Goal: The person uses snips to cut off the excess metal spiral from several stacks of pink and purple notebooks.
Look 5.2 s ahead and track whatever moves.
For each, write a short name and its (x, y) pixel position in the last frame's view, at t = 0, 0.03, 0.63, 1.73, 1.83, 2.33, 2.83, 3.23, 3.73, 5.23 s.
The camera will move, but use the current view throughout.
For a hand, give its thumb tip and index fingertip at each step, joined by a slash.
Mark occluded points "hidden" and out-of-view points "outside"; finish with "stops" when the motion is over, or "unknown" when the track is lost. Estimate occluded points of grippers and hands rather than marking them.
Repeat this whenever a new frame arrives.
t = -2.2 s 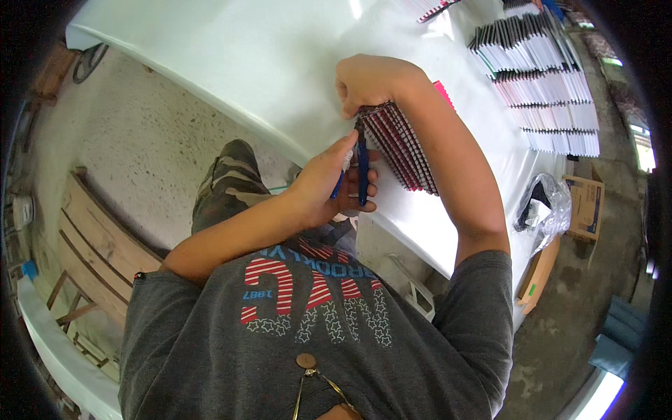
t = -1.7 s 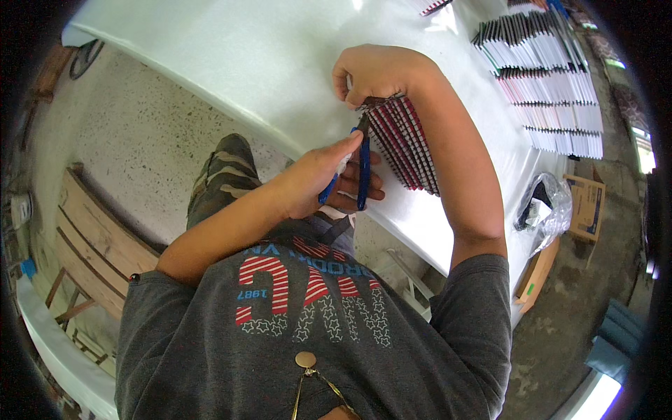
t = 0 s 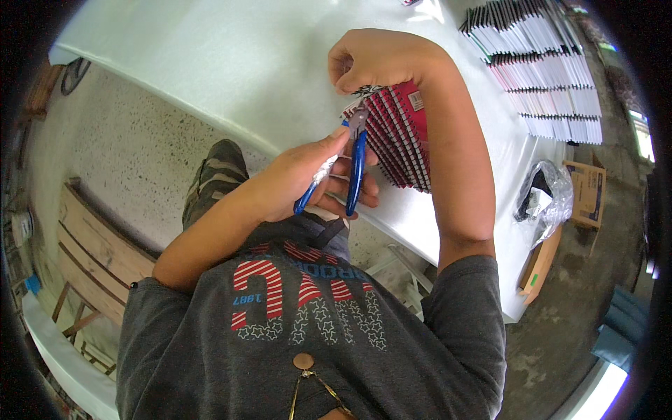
blue-handled snips: (345, 155) (346, 153) (340, 145) (353, 152) (351, 154) (356, 148) (347, 138) (351, 135) (288, 98) (340, 131)
bunch of black spiral wire offcuts: (365, 90) (366, 90) (361, 92) (356, 91) (355, 91) (350, 88) (343, 89) (337, 89) outside hidden
left hand: (339, 125)/(369, 163) (339, 122)/(371, 161) (335, 111)/(365, 155) (348, 114)/(384, 161) (349, 116)/(384, 162) (351, 106)/(387, 157) (340, 99)/(371, 149) (349, 98)/(379, 144) (273, 67)/(317, 92) (338, 90)/(374, 143)
right hand: (345, 90)/(349, 81) (345, 90)/(349, 82) (342, 90)/(347, 83) (337, 88)/(340, 81) (338, 87)/(341, 80) (336, 86)/(339, 79) (329, 86)/(330, 79) (323, 87)/(326, 80) outside (379, 117)/(379, 79)

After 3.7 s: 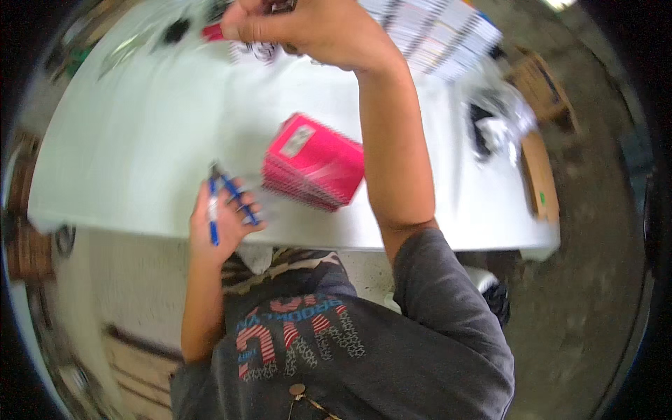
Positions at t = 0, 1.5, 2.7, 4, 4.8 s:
blue-handled snips: (224, 197) (255, 204) (251, 219) (252, 221) (260, 217)
left hand: (202, 182)/(239, 182) (242, 177)/(285, 196) (236, 190)/(276, 209) (241, 194)/(274, 216) (247, 199)/(282, 211)
right hand: (240, 41)/(244, 39) (285, 174)/(270, 146) (295, 180)/(273, 146) (296, 178)/(273, 142) (297, 177)/(276, 137)

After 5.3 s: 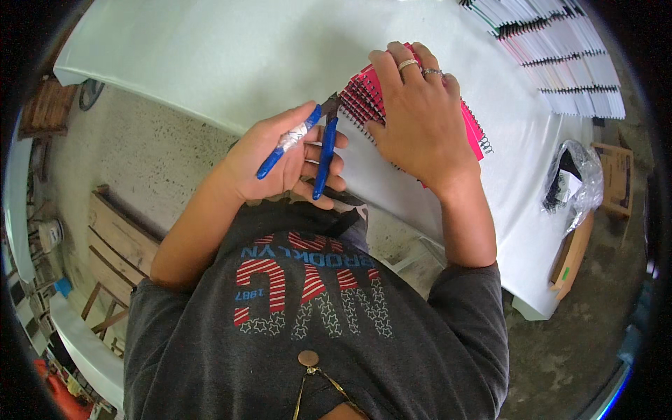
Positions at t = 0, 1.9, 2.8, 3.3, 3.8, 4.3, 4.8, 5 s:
blue-handled snips: (314, 139) (315, 115) (245, 61) stops
stack of pink spiral notebooks: (404, 113) (404, 113) (405, 94) (399, 100) (396, 96) (385, 82) (381, 79) (391, 83)
left hand: (312, 100)/(342, 145) (325, 130)/(306, 133) (380, 31)/(382, 41) (328, 46)/(338, 25) (326, 71)/(323, 49) (349, 39)/(361, 48) (308, 42)/(321, 56) (323, 43)/(320, 70)
right hand: (382, 113)/(382, 55) (382, 100)/(380, 61) (450, 81)/(411, 90) (505, 84)/(475, 63) (481, 84)/(458, 78) (445, 100)/(434, 81) unknown

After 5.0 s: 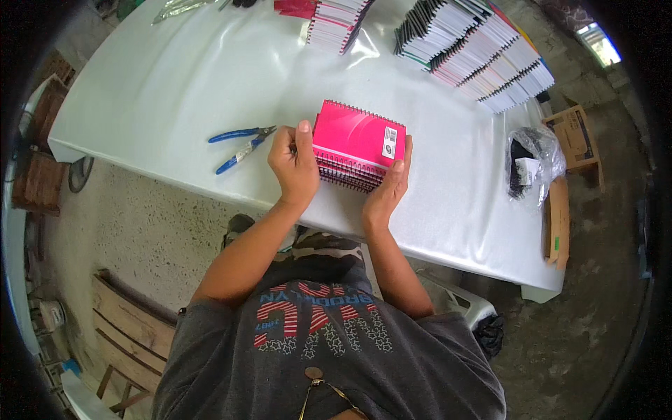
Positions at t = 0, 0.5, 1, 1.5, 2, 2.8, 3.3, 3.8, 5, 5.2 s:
blue-handled snips: (244, 143) (244, 143) (244, 143) (246, 155) (319, 196) (313, 198) (315, 200) (305, 199) (319, 198) (305, 195)
stack of pink spiral notebooks: (358, 144) (352, 141) (343, 158) stops
left hand: (305, 124)/(305, 144) (295, 123)/(303, 142) (278, 111)/(273, 110) (244, 150)/(257, 148) (308, 182)/(336, 184) (304, 172)/(328, 190) (304, 173)/(336, 192) (294, 171)/(328, 191) (306, 170)/(339, 190) (288, 171)/(323, 189)
right hand: (403, 160)/(409, 138) (400, 154)/(410, 138) (409, 167)/(432, 153) (307, 161)/(305, 139) (300, 158)/(304, 141) (301, 155)/(302, 146) (302, 155)/(301, 147) (301, 155)/(299, 147) (305, 155)/(307, 144) (297, 158)/(299, 148)

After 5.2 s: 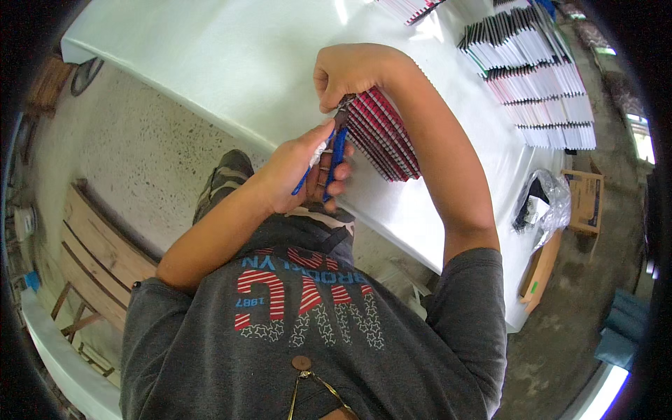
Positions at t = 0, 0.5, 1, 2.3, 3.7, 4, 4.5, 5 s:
blue-handled snips: (330, 151) (331, 147) (333, 139) (275, 72) (286, 73) (286, 73) (279, 75) (269, 71)
left hand: (319, 119)/(353, 152) (323, 116)/(360, 149) (329, 107)/(362, 142) (270, 52)/(296, 63) (279, 52)/(308, 65) (278, 52)/(309, 64) (272, 55)/(303, 67) (259, 51)/(285, 62)
right hand: (331, 109)/(336, 100) (327, 105)/(331, 97) (321, 98)/(330, 91) outside/(385, 2) (525, 149)/(515, 164) (527, 152)/(515, 165) (498, 139)/(499, 132) (506, 131)/(506, 132)

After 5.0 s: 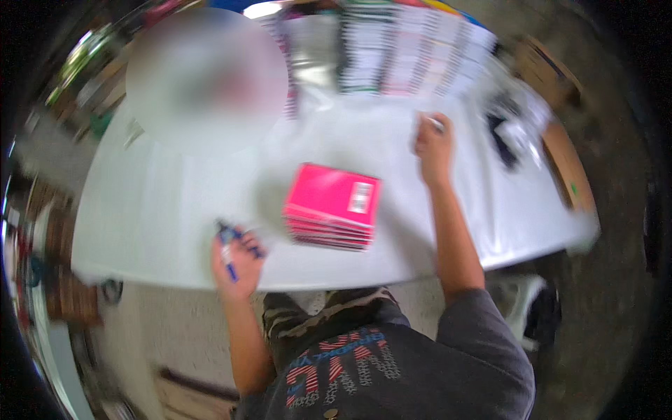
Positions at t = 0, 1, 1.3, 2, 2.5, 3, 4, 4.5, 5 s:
blue-handled snips: (233, 245) (241, 252) (285, 263) (290, 259) (291, 252) (291, 257) (290, 278) stops
left hand: (216, 236)/(237, 231) (225, 242)/(252, 237) (260, 249)/(304, 246) (282, 246)/(302, 256) (296, 254)/(295, 260) (292, 256)/(304, 266) (283, 257)/(315, 274) (274, 251)/(308, 268) (279, 253)/(311, 271)
right hand: (421, 122)/(423, 121) (366, 186)/(355, 143) (313, 232)/(296, 189) (326, 234)/(296, 196) stops

